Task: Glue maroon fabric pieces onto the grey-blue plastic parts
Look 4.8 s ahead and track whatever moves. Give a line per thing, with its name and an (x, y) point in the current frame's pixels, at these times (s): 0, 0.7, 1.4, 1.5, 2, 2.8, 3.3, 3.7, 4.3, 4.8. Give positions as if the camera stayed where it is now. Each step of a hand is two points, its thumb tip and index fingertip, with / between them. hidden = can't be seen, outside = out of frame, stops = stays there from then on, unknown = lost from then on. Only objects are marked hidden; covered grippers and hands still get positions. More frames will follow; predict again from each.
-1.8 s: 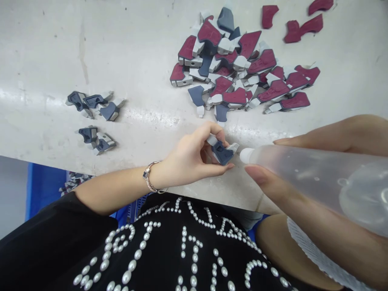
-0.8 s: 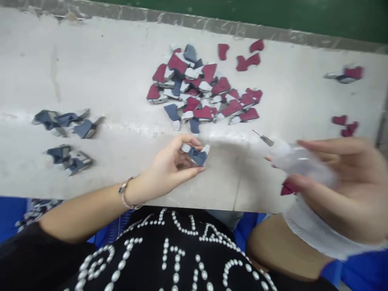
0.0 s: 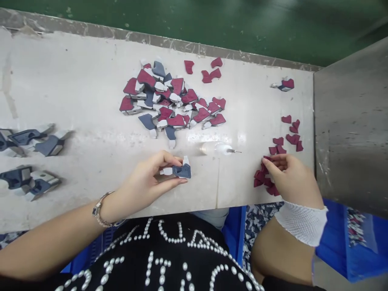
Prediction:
maroon fabric piece: hidden (204, 184) (177, 175) (178, 175) (181, 173) (181, 181) (181, 180) (179, 177) (179, 175) (179, 172)
left hand: (184, 180)/(180, 167) (182, 180)/(173, 166) (181, 178)/(174, 166) (181, 178)/(175, 166) (183, 186)/(180, 170) (184, 196)/(180, 180) (183, 193)/(181, 179) (182, 190)/(177, 178) (183, 189)/(179, 180) (180, 184)/(178, 172)
right hand: (264, 158)/(270, 163) (209, 194)/(205, 197) (183, 176)/(182, 175) (183, 175)/(185, 176) (186, 172)/(191, 175) (186, 173)/(185, 180) (188, 169)/(186, 177) (188, 179)/(180, 170) (189, 185)/(177, 176) (184, 180)/(176, 160)

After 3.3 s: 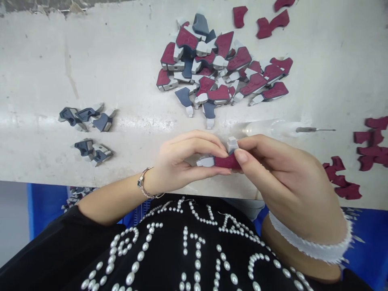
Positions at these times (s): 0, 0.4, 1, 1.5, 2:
grey-blue plastic part: (224, 158) (223, 155) (225, 159) (222, 146) (205, 94)
maroon fabric piece: (227, 162) (225, 159) (224, 156) (224, 153) (204, 91)
left hand: (230, 177)/(231, 161) (228, 174)/(227, 159) (226, 172)/(222, 162) (225, 166)/(222, 154) (211, 111)/(207, 100)
right hand: (237, 150)/(233, 160) (237, 162)/(227, 151) (236, 170)/(222, 157) (232, 163)/(222, 139) (270, 139)/(279, 119)

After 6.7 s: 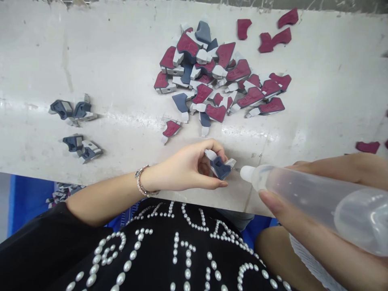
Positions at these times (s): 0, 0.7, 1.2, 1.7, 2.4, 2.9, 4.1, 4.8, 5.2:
translucent glue bottle: hidden hidden (299, 148) (263, 144) stops
grey-blue plastic part: (221, 167) (221, 168) (223, 168) (222, 165) (222, 164) (225, 161) (230, 179) (227, 181) (229, 178)
maroon fabric piece: hidden hidden hidden hidden (250, 199) (226, 168) (229, 186) (227, 189) (231, 184)
left hand: (230, 189)/(223, 162) (229, 191)/(225, 164) (233, 196)/(222, 163) (233, 181)/(224, 161) (228, 180)/(216, 163) (226, 180)/(222, 164) (225, 196)/(232, 188) (225, 197)/(228, 191) (226, 197)/(223, 184)

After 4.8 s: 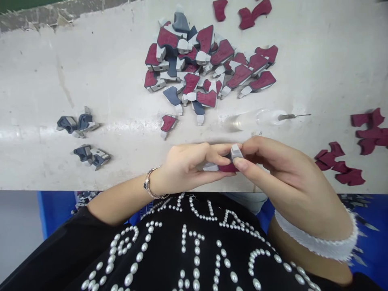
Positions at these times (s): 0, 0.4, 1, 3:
grey-blue plastic part: (85, 121) (85, 121) (85, 121) (206, 142)
left hand: (228, 177)/(229, 169) (228, 176)/(222, 164) (230, 176)/(225, 168) (205, 154)/(201, 115)
right hand: (234, 157)/(241, 171) (236, 164)/(228, 153) (240, 175)/(230, 168) unknown

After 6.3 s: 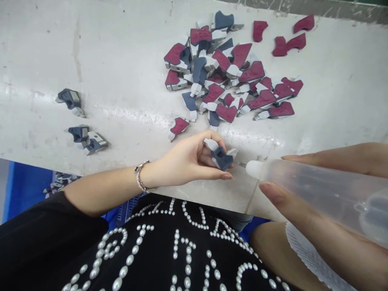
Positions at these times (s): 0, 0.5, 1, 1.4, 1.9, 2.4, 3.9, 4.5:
translucent glue bottle: hidden hidden (386, 175) (281, 151) (276, 151) stops
grey-blue plastic part: (222, 157) (222, 161) (222, 165) (220, 162) (228, 166) (227, 166) (231, 176) (231, 166)
maroon fabric piece: hidden hidden hidden hidden outside (322, 201) (233, 182) (227, 173)
left hand: (229, 179)/(226, 154) (232, 186)/(228, 158) (231, 193)/(224, 159) (230, 182)/(225, 157) (233, 182)/(228, 164) (235, 184)/(226, 162) (235, 197)/(233, 181) (230, 181)/(230, 169)

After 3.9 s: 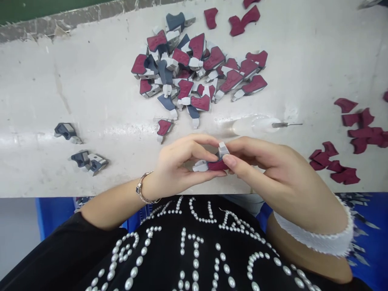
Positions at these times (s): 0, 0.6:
grey-blue plastic part: (215, 160) (215, 151)
left hand: (225, 179)/(216, 164) (219, 166)/(217, 154)
right hand: (223, 156)/(234, 172) (223, 154)/(223, 155)

